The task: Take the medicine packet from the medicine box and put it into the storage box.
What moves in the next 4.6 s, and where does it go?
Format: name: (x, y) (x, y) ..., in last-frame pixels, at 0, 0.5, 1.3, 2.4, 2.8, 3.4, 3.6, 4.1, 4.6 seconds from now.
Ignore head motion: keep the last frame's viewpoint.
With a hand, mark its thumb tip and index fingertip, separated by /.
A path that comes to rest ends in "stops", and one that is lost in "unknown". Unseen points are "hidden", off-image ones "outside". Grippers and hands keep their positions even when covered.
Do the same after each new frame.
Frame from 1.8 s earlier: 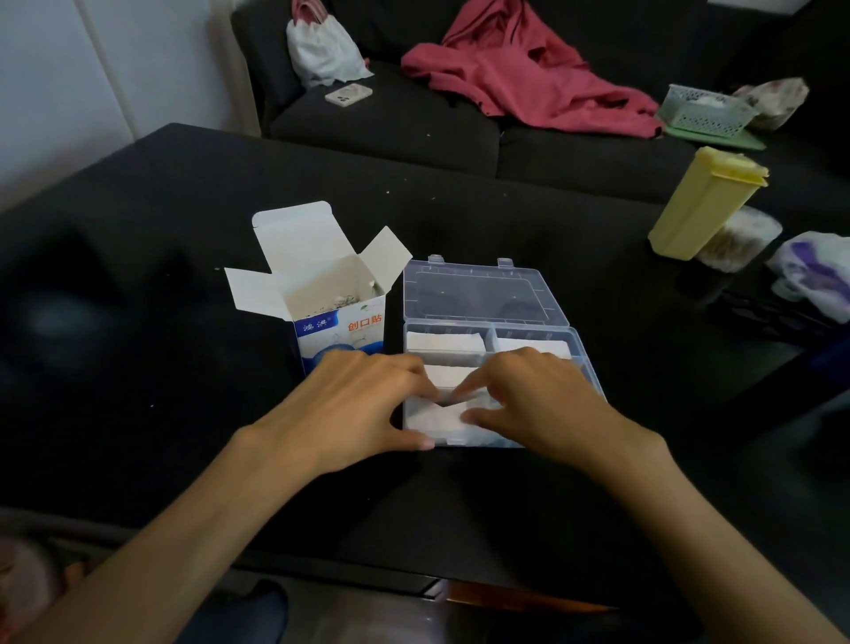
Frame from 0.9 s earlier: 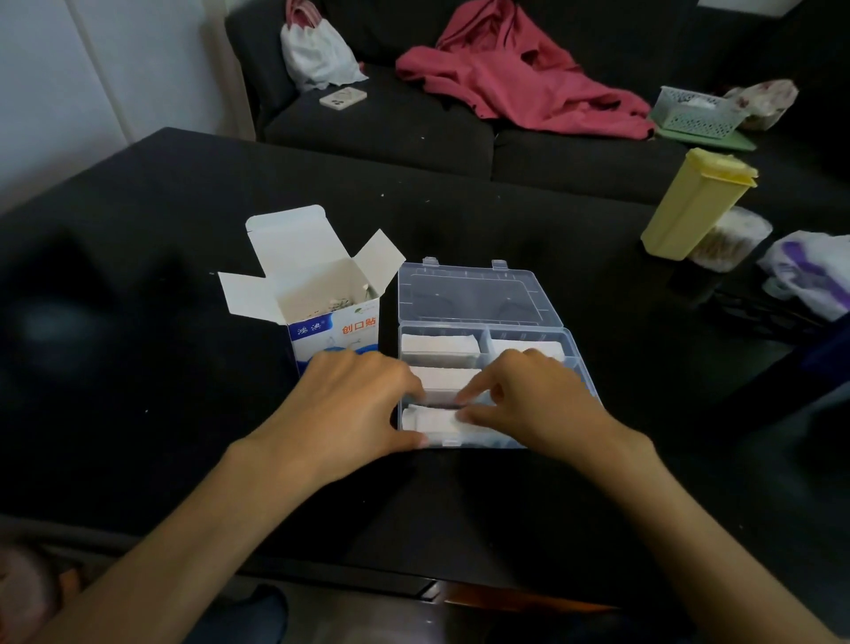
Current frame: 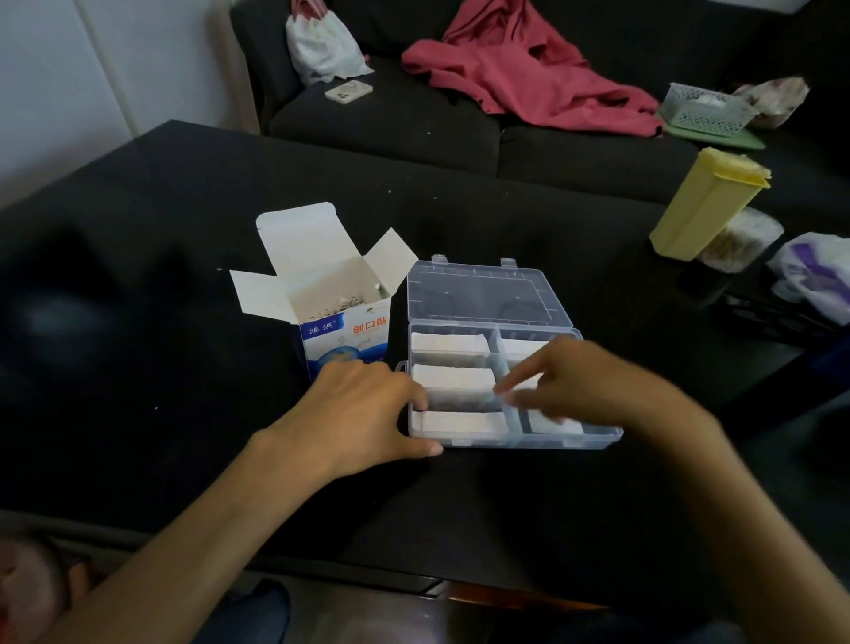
blue and white cardboard medicine box: (337, 311) (337, 311) (337, 311) (334, 324) (333, 327) (325, 320) (330, 313) stops
bunch of white medicine packets: hidden hidden hidden hidden hidden (325, 264) (345, 233) (467, 357) (482, 353)
left hand: (456, 433)/(443, 387) (449, 430)/(445, 395) (296, 261)/(283, 228) (297, 276)/(291, 280) (299, 278)/(296, 281) (269, 255)/(269, 263) (242, 210)/(221, 211) (442, 325)/(452, 351) (443, 382)/(458, 371)
right hand: (500, 396)/(487, 395) (486, 407)/(483, 361) (451, 297)/(414, 275) (343, 333)/(336, 312) (331, 330)/(319, 312) (340, 258)/(342, 265) (358, 230)/(352, 235) (486, 361)/(467, 346) (488, 360)/(474, 366)

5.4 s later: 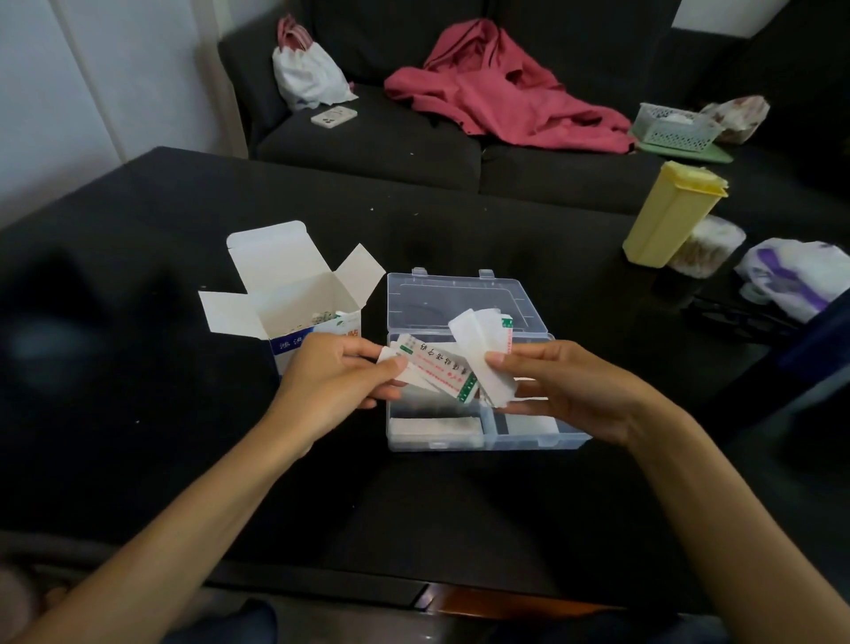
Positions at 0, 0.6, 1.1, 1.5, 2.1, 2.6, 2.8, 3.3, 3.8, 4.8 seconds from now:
bunch of white medicine packets: (475, 356) (496, 363) (499, 354) (476, 363) (504, 354) (490, 363) (509, 348) (522, 341) (488, 349) (435, 348)
left hand: (407, 358)/(408, 355) (434, 413)/(438, 392) (434, 388)/(437, 383) (431, 358)/(420, 343) (422, 401)/(418, 388) (447, 394)/(448, 349) (436, 371)/(443, 357) (429, 412)/(429, 399) (425, 301)/(452, 357) (431, 354)/(429, 327)
right hand: (485, 362)/(471, 369) (497, 370)/(495, 377) (504, 363)/(491, 375) (482, 373)/(474, 382) (506, 361)/(503, 371) (493, 372)/(486, 381) (507, 357)/(501, 363) (517, 347)/(509, 351) (479, 359)/(465, 338) (464, 383)/(454, 353)

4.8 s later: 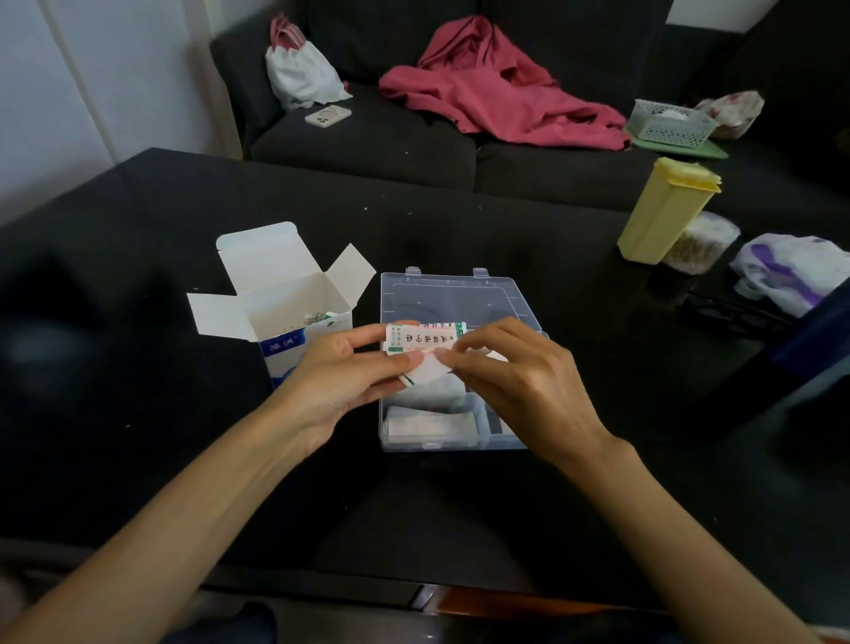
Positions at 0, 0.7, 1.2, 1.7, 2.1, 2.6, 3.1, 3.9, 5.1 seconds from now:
bunch of white medicine packets: (426, 348) (399, 321) (390, 316) (384, 313) (408, 338) (407, 338) (389, 315) (427, 353) (486, 329)
left hand: (422, 354)/(420, 326) (389, 330)/(381, 306) (376, 324)/(367, 299) (372, 323)/(364, 297) (399, 345)/(398, 324) (395, 335)/(403, 334) (371, 312)/(373, 301) (419, 350)/(412, 332) (410, 418)/(435, 415)
right hand: (457, 382)/(446, 353) (493, 340)/(490, 324) (482, 367)/(476, 341) (446, 420)/(423, 413) (458, 352)/(464, 315) (472, 344)/(463, 331) (454, 392)/(451, 389) (443, 354)/(441, 350) (496, 328)/(497, 326)

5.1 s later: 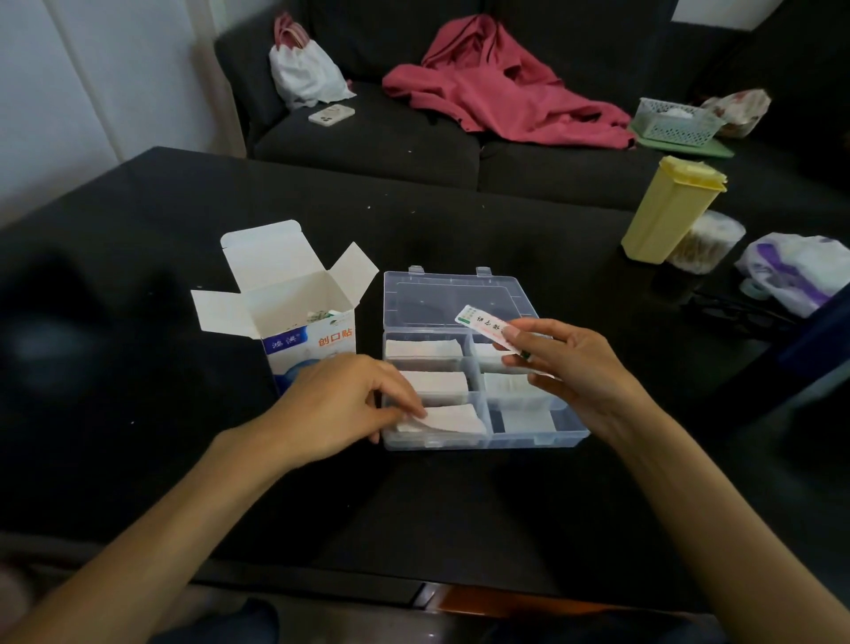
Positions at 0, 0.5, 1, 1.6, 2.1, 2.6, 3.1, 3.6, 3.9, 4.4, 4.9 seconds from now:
blue and white cardboard medicine box: (304, 321) (304, 321) (304, 321) (304, 321) (304, 321) (304, 321) (304, 321) (304, 321) (304, 321) (262, 332) (267, 333)
bunch of white medicine packets: (489, 328) (471, 338) (434, 422) (434, 424) (431, 427) (434, 422) (430, 425) (429, 424) (429, 424) hidden hidden
left hand: (412, 416)/(438, 413) (409, 416)/(428, 415) (420, 403)/(432, 391) (427, 405)/(429, 390) (415, 412)/(430, 404) (418, 421)/(428, 401) (411, 415)/(422, 398) (415, 351)/(414, 344) (252, 289)/(228, 255) (276, 333)/(287, 313) (267, 292)/(271, 302)
right hand: (499, 326)/(500, 325) (489, 338)/(488, 337) (458, 406)/(438, 418) (444, 409)/(456, 397) (454, 397)/(457, 371) (453, 397)/(450, 386) (438, 408)/(442, 397) (460, 345)/(460, 346) (434, 317)/(417, 279) (393, 378)/(350, 348) (320, 325)/(311, 320)

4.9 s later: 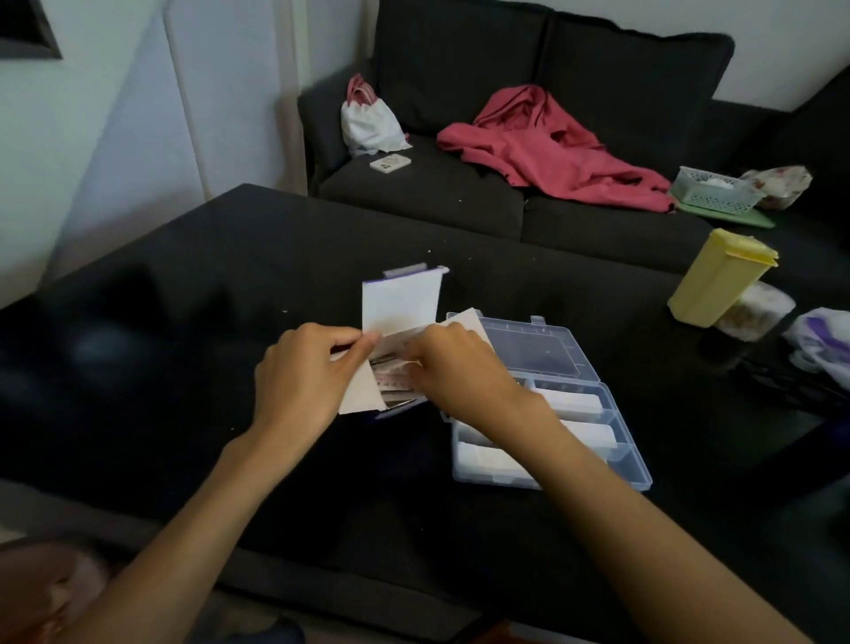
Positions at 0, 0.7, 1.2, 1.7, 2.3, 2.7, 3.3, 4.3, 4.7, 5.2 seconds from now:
blue and white cardboard medicine box: (402, 364) (404, 375) (397, 372) (395, 376) (389, 350) stops
bunch of white medicine packets: hidden hidden (401, 368) (403, 320) (452, 325) (510, 386) (520, 413) (538, 387) (575, 389) (558, 388)
single white medicine packet: hidden hidden hidden hidden hidden hidden hidden (529, 394) (504, 440) (508, 458)
left hand: (377, 326)/(374, 334) (376, 320)/(374, 321) (368, 316)/(368, 319) (372, 338)/(351, 312) (346, 304)/(301, 270) (490, 374)/(481, 363) (501, 403)/(499, 379) (489, 372)/(493, 361) (486, 418)/(486, 398) (500, 400)/(498, 401)
right hand: (408, 358)/(397, 352) (391, 385)/(385, 367) (391, 372)/(379, 346) (402, 316)/(392, 316) (445, 317)/(440, 317) (500, 375)/(496, 376) (504, 400)/(498, 399) (523, 394)/(521, 390) (557, 386)/(559, 382) (541, 391)/(540, 385)

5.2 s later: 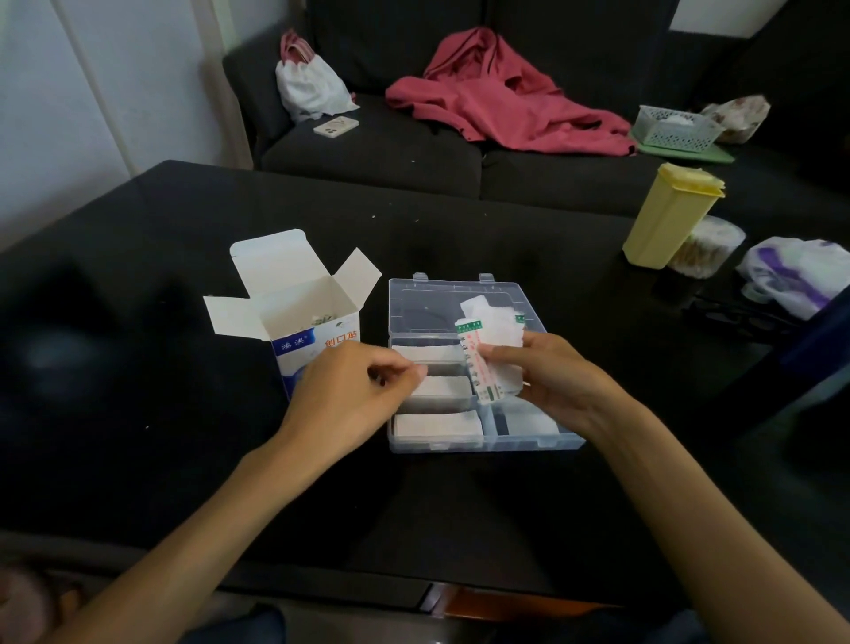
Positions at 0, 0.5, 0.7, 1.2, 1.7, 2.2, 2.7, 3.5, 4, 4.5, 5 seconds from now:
bunch of white medicine packets: (491, 347) (460, 363) (481, 351) (516, 339) (519, 340) (514, 344) (509, 346) (463, 375) (457, 372) (465, 367) (431, 347)
single white medicine packet: hidden (442, 383) (448, 375) (454, 381) (458, 420) (431, 417) stops
left hand: (426, 366)/(427, 367) (435, 356)/(430, 347) (430, 351)/(430, 334) (436, 390)/(438, 380) (430, 417)/(443, 402) (427, 411)/(433, 387) (417, 415)/(412, 396) (446, 345)/(449, 348) (452, 349)/(453, 337) (459, 343)/(465, 330) (419, 324)/(416, 308)
right hand: (474, 351)/(473, 345) (444, 369)/(441, 359) (459, 361)/(454, 354) (494, 342)/(498, 338) (496, 342)/(502, 336) (491, 344)/(497, 336) (486, 349)/(492, 340) (447, 379)/(440, 369) (467, 365)/(460, 367) (492, 359)/(481, 365) (541, 354)/(537, 346)

